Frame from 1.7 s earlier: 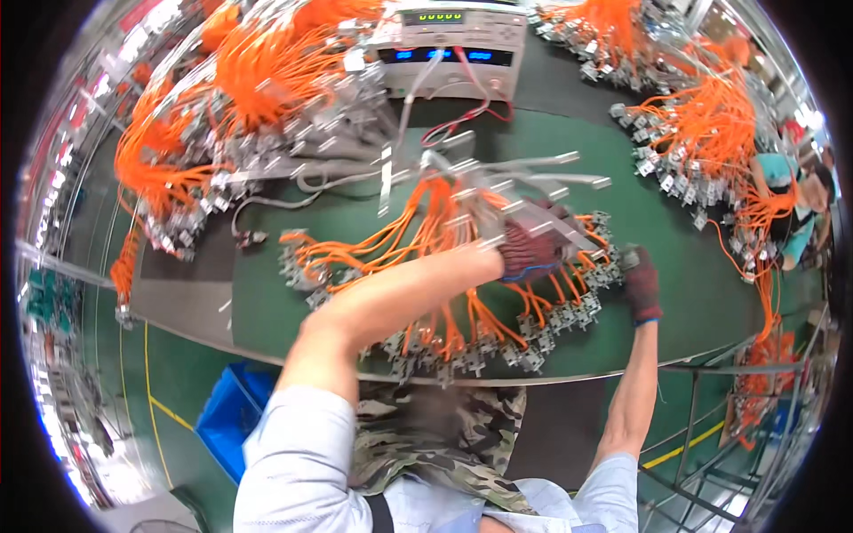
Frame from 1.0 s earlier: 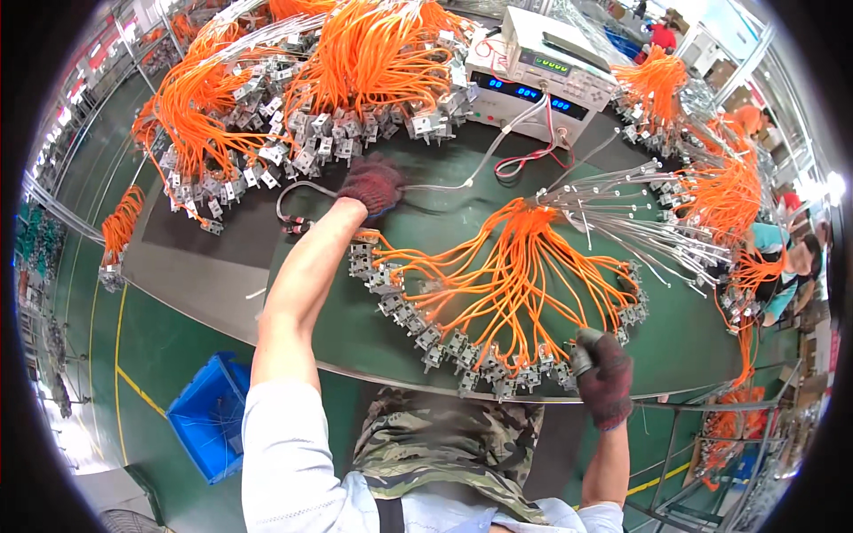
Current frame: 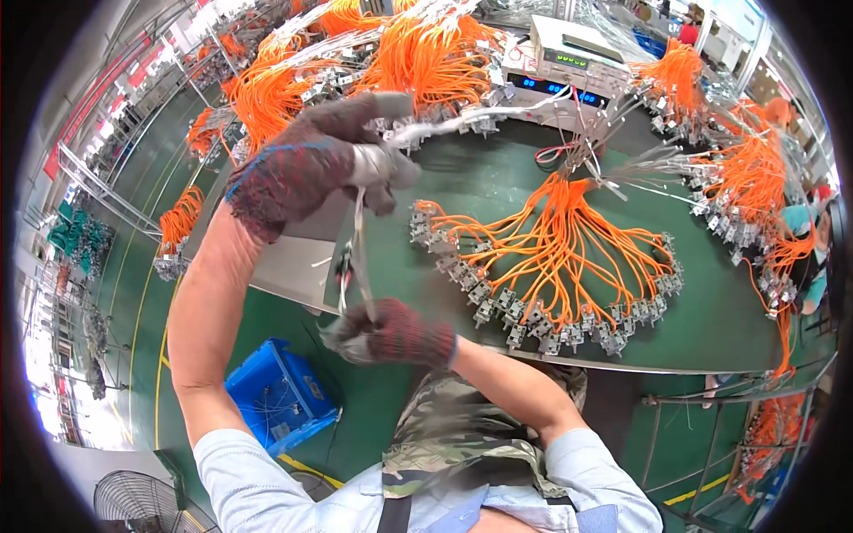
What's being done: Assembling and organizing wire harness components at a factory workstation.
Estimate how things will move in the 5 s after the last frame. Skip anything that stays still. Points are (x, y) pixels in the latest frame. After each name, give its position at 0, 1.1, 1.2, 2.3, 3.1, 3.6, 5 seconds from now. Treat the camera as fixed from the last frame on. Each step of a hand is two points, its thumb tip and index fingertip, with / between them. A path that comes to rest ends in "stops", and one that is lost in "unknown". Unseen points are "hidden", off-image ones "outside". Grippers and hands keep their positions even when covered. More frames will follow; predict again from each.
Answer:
fanned bundle of orange and grey wire harnesses with metal brackets: (562, 224) (562, 224) (562, 224) (557, 221) (543, 222) stops
test probe with grey-white cable: (346, 290) (678, 343) (681, 341) (747, 209) (678, 227) (674, 227) (695, 259)
left hand: (384, 161)/(411, 115) (638, 353)/(639, 328) (644, 358)/(645, 337) (655, 244)/(651, 225) (639, 243)/(629, 234) stops
right hand: (349, 351)/(337, 334) (709, 327)/(690, 314) (708, 325)/(689, 312) (730, 198)/(727, 196) (666, 216)/(666, 215) (659, 218)/(659, 213) (686, 254)/(687, 255)

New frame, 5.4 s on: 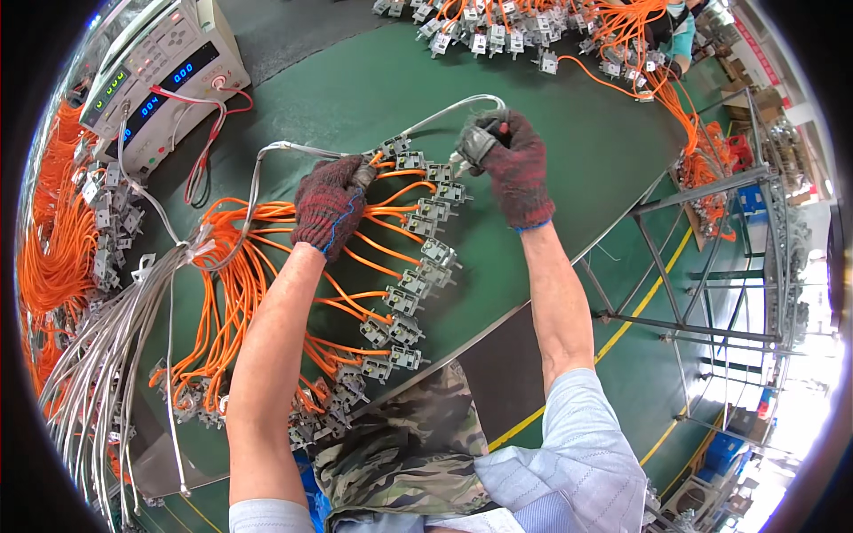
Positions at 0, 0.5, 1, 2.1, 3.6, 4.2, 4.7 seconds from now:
test probe with grey-white cable: (468, 156) (473, 171) (458, 180) (443, 205) (454, 240) (458, 250) (453, 199)
right hand: (469, 130)/(476, 125) (477, 147)/(481, 140) (460, 162)/(471, 146) (438, 192)/(450, 178) (447, 225)/(462, 209) (453, 239)/(468, 222) (446, 193)/(462, 178)

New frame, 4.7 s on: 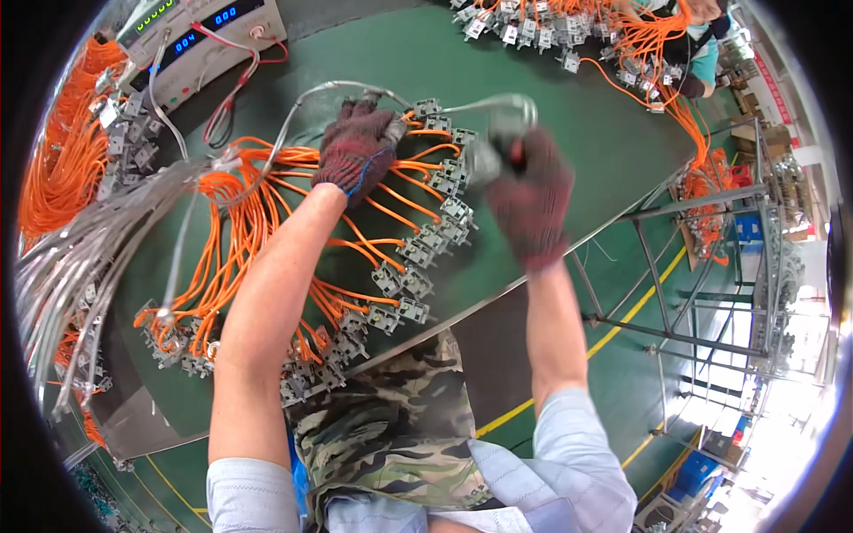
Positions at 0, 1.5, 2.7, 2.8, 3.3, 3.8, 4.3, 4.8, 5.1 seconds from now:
fanned bundle of orange and grey wire harnesses with metal brackets: (260, 193) (265, 209) (267, 196) (267, 193) (268, 195) (271, 194) (270, 195) (266, 196) (250, 229)
test probe with grey-white cable: (482, 160) (447, 227) (438, 263) (429, 260) (424, 259) (440, 269) (423, 300) (415, 301) (413, 322)
left hand: (399, 125)/(390, 116) (192, 316)/(168, 285) (153, 282)/(151, 270) (154, 282)/(155, 273) (155, 282)/(153, 271) (154, 279)/(153, 269) (153, 281)/(153, 271) (155, 281)/(153, 270) (194, 314)/(148, 282)
right hand: (477, 152)/(493, 142) (445, 216)/(456, 201) (438, 254)/(453, 244) (430, 249)/(444, 243) (425, 247)/(438, 240) (435, 261)/(447, 249) (427, 293)/(443, 277) (414, 298)/(427, 283) (412, 329)/(425, 312)

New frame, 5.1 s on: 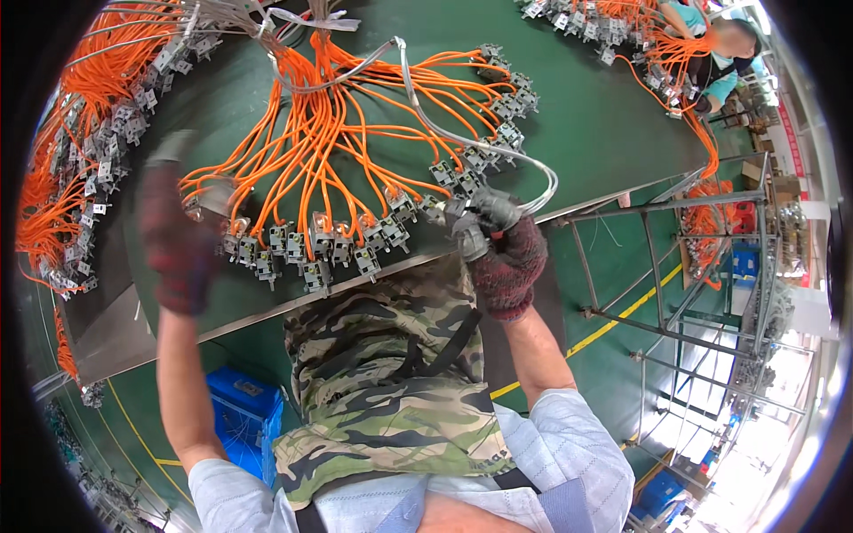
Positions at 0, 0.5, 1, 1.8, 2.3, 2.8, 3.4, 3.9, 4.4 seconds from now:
test probe with grey-white cable: (462, 216) (450, 215) (447, 214) (450, 217) (431, 225) (428, 223) (417, 241) (409, 249) (404, 262)
left hand: (230, 180)/(188, 139) (410, 229)/(400, 164) (412, 226)/(396, 164) (412, 234)/(392, 173) (192, 190)/(173, 162) (184, 195)/(175, 173) (188, 190)/(183, 171) stops
right hand: (459, 224)/(476, 206) (447, 230)/(461, 214) (444, 227)/(459, 211) (449, 225)/(462, 209) (417, 231)/(433, 211) (422, 222)/(433, 208) (417, 255)/(431, 237) (403, 271)/(409, 248) (399, 274)/(410, 254)

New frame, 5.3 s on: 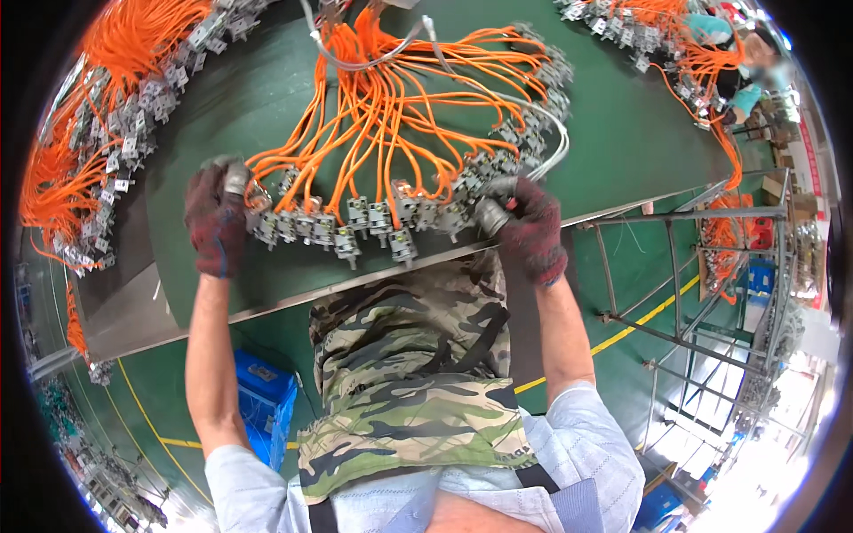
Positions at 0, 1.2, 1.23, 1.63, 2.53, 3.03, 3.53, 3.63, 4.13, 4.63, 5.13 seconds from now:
fanned bundle of orange and grey wire harnesses with metal brackets: (376, 91) (412, 71) (412, 73) (409, 70) (409, 70) (407, 71) (408, 68) (409, 68) (405, 68) (403, 70) (411, 66)
test probe with grey-white cable: (490, 205) (559, 168) (558, 167) (557, 165) (551, 170) (547, 171) (550, 182) (547, 183) (535, 175) (525, 167) (526, 177)
left hand: (239, 172)/(232, 161) (484, 149)/(503, 132) (482, 149)/(502, 134) (484, 148)/(494, 140) (483, 150)/(490, 141) (482, 151)/(489, 140) (483, 150)/(493, 140) (486, 150)/(493, 141) (486, 151)/(496, 139) (484, 151)/(496, 141) (483, 131)/(487, 98)
right hand: (481, 208)/(484, 195) (557, 172)/(565, 166) (556, 174)/(564, 167) (555, 177)/(565, 169) (546, 182)/(556, 172) (542, 185)/(552, 175) (558, 178)/(561, 171) (554, 181)/(557, 175) (538, 174)/(543, 167) (524, 173)/(529, 163) (523, 177)/(529, 165)

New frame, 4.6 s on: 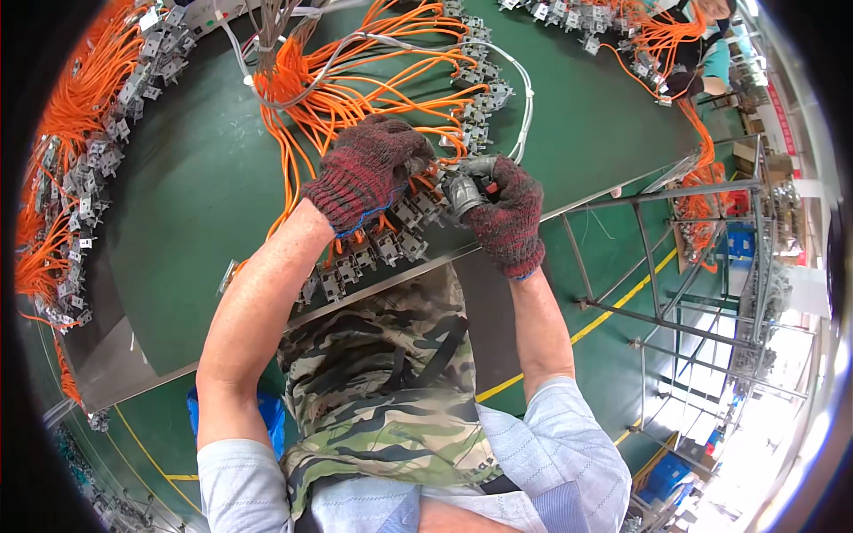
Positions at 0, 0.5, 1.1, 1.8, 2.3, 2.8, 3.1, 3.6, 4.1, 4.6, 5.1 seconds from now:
fanned bundle of orange and grey wire harnesses with metal brackets: (317, 96) (316, 96) (321, 103) (324, 108) (323, 105) (328, 105) (352, 98) stops
test probe with grey-white cable: (457, 179) (456, 192) (441, 192) (450, 211) (445, 213) (451, 224) (501, 182) (502, 165) (502, 148) (504, 188) (488, 198)
left hand: (413, 167)/(425, 154) (398, 152)/(403, 113) (311, 311)/(275, 243) (300, 289)/(281, 241) (297, 288)/(283, 243) (309, 287)/(304, 259) (363, 266)/(357, 238) (365, 266)/(355, 241) (364, 263)/(355, 238) (366, 268)/(358, 238) (368, 270)/(360, 229)
right hand: (457, 185)/(461, 173) (453, 191)/(458, 178) (438, 189)/(444, 176) (450, 203)/(454, 194) (445, 209)/(451, 196) (452, 229)/(452, 215) (492, 194)/(496, 179) (501, 162)/(501, 159) (496, 152)/(495, 150) (508, 179)/(510, 172) (498, 195)/(503, 189)

